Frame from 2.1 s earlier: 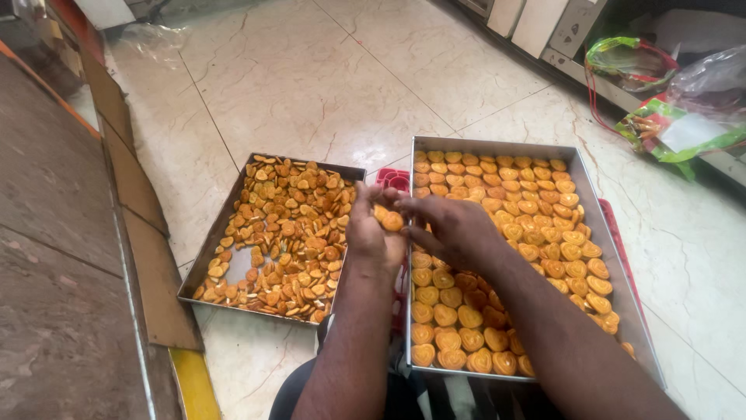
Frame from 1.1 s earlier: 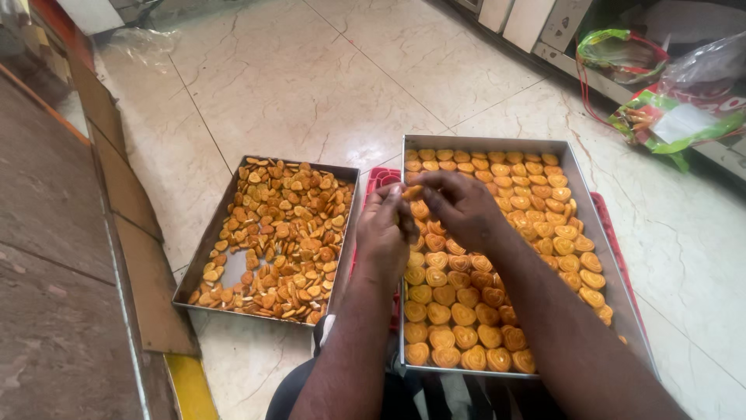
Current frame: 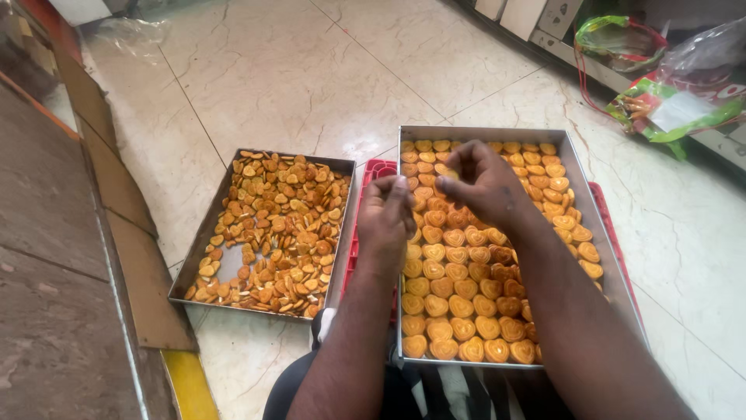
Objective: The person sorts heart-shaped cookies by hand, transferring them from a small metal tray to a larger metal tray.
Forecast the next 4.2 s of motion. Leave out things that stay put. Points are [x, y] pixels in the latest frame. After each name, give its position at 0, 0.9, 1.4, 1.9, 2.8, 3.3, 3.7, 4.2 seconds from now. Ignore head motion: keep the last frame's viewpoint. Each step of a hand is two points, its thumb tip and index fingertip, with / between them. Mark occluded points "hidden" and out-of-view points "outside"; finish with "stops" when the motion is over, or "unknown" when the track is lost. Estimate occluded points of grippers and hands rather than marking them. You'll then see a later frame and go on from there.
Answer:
heart-shaped cookie: hidden hidden hidden [369, 210] [364, 203] [404, 200] [443, 187] [430, 196]
left hand: [401, 182]/[401, 183] [427, 187]/[430, 190] [408, 181]/[415, 189] [350, 184]/[367, 192] [327, 180]/[358, 176] [355, 180]/[391, 163] [337, 183]/[379, 182] [279, 183]/[316, 181]
right hand: [437, 180]/[449, 166] [427, 183]/[419, 183] [426, 189]/[421, 183] [424, 179]/[424, 174] [414, 198]/[411, 190] [410, 214]/[401, 196] [440, 185]/[441, 176] [436, 195]/[435, 190]

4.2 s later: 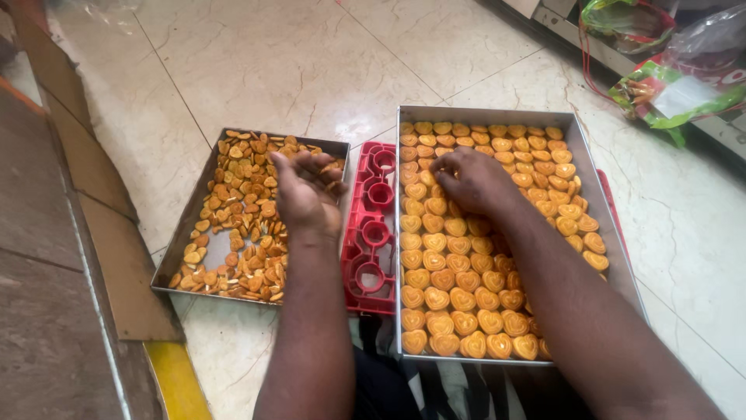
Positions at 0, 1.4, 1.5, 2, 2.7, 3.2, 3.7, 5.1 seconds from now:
handful of heart-shaped cookies: hidden hidden hidden [236, 241] [270, 191] [402, 174] [398, 182] [239, 189]
left hand: [270, 160]/[310, 158] [287, 279]/[245, 254] [285, 273]/[253, 251] [240, 232]/[239, 242] [261, 166]/[262, 170] [367, 137]/[408, 136] [371, 141]/[406, 145] [230, 183]/[213, 184]
right hand: [437, 176]/[436, 171] [447, 156]/[452, 155] [448, 157]/[452, 156] [448, 154]/[452, 152] [445, 150]/[445, 148] [422, 178]/[416, 154] [415, 165]/[417, 159] [403, 199]/[402, 186]

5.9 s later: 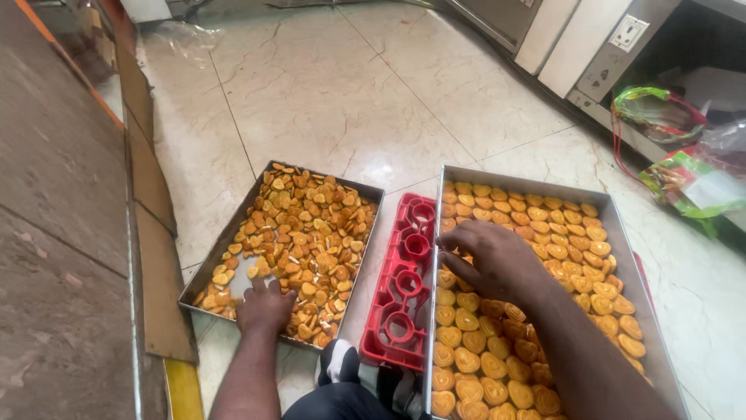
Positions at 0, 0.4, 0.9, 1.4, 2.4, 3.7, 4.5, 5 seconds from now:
handful of heart-shaped cookies: hidden hidden hidden hidden hidden [288, 239] [444, 230] [392, 228]
left hand: [297, 293]/[274, 283] [283, 282]/[269, 282] [248, 258]/[254, 256] [240, 254]/[245, 259] [317, 305]/[303, 288] [294, 224]/[289, 231] [427, 202]/[440, 216] [369, 198]/[388, 203]
right hand: [442, 259]/[444, 246] [444, 255]/[445, 244] [444, 254]/[444, 244] [444, 255]/[444, 245] [443, 257]/[443, 245] [441, 250]/[442, 242] [446, 240]/[451, 220] [446, 242]/[450, 240]

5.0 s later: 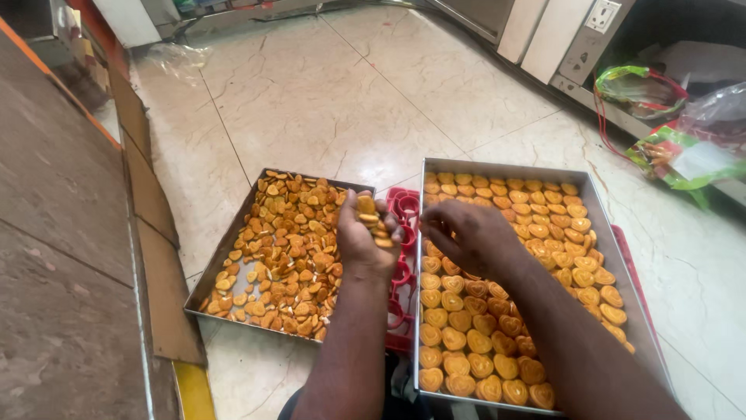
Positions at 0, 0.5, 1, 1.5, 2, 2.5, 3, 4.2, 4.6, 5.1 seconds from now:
handful of heart-shaped cookies: [373, 222] [419, 233] [429, 227] [428, 231] [423, 232] [417, 232] [409, 230] [446, 235] [362, 223] [333, 224]
heart-shaped cookie: hidden hidden [454, 234] [463, 222] [461, 223] [466, 221] [460, 230] hidden hidden hidden
heart-shaped cookie: hidden hidden hidden hidden hidden hidden hidden [454, 225] [485, 193] [480, 206]
left hand: [349, 195]/[367, 199] [407, 194]/[415, 203] [439, 201]/[441, 208] [424, 197]/[427, 206] [418, 198]/[422, 204] [403, 195]/[421, 204] [382, 194]/[413, 203] [443, 206]/[451, 211] [337, 199]/[353, 197] [307, 205]/[320, 205]
right hand: [425, 230]/[431, 229] [450, 222]/[455, 212] [454, 237]/[457, 232] [467, 221]/[469, 214] [466, 222]/[467, 220] [474, 218]/[472, 213] [461, 227]/[466, 223] [454, 231]/[453, 214] [487, 201]/[500, 196] [483, 211]/[484, 199]

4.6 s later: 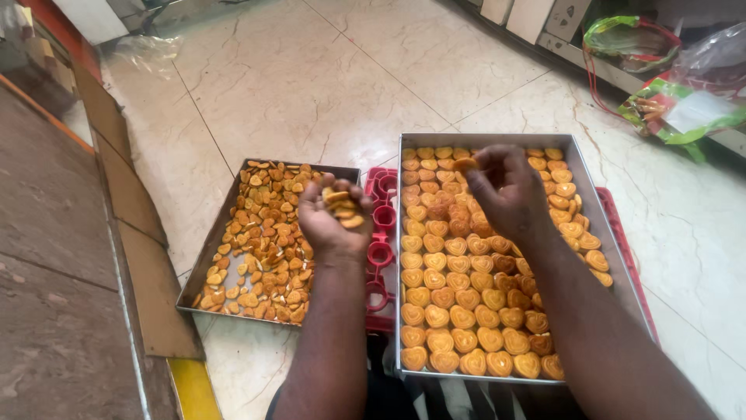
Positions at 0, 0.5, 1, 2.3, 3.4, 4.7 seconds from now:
handful of heart-shaped cookies: [342, 207] [316, 210] [327, 212] [386, 221] [386, 210] [386, 211]
heart-shaped cookie: [465, 165] [462, 178] [458, 200] hidden hidden hidden
heart-shaped cookie: hidden hidden hidden [396, 234] [490, 186] [476, 208]
left hand: [313, 184]/[329, 180] [288, 193]/[301, 192] [294, 185]/[312, 188] [353, 182]/[377, 187] [375, 181]/[386, 185] [352, 179]/[384, 184]
right hand: [467, 173]/[481, 166] [465, 183]/[466, 172] [458, 204]/[456, 188] [412, 244]/[412, 225] [494, 185]/[488, 177] [482, 205]/[481, 196]

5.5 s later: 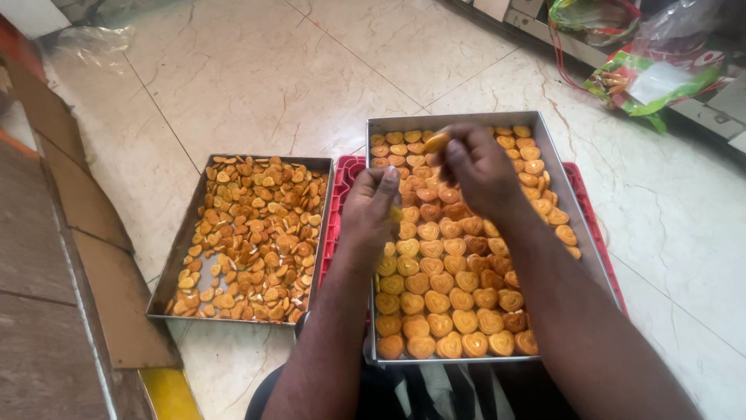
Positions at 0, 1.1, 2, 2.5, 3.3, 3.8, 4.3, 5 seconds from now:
large metal tray of cookies: [476, 226] [476, 226] [476, 226] [476, 226] [476, 226] [476, 226] [475, 229] [494, 231]
handful of heart-shaped cookies: [393, 212] [367, 208] [252, 222] hidden hidden hidden hidden hidden
heart-shaped cookie: [437, 142] [472, 192] hidden hidden hidden hidden hidden hidden
handful of heart-shaped cookies: hidden hidden hidden hidden [243, 220] [267, 216] [430, 242] [521, 306]
left hand: [393, 169]/[397, 178] [342, 167]/[361, 177] [231, 190]/[239, 200] [277, 188]/[247, 179] [251, 213]/[240, 214] [254, 198]/[254, 201] [438, 196]/[439, 178] [527, 300]/[528, 254]
right hand: [449, 141]/[439, 137] [477, 189]/[470, 180] [473, 186]/[475, 168] [547, 260]/[540, 228] [479, 280]/[474, 259] [581, 245]/[585, 226] [580, 246]/[581, 210] [547, 317]/[517, 275]

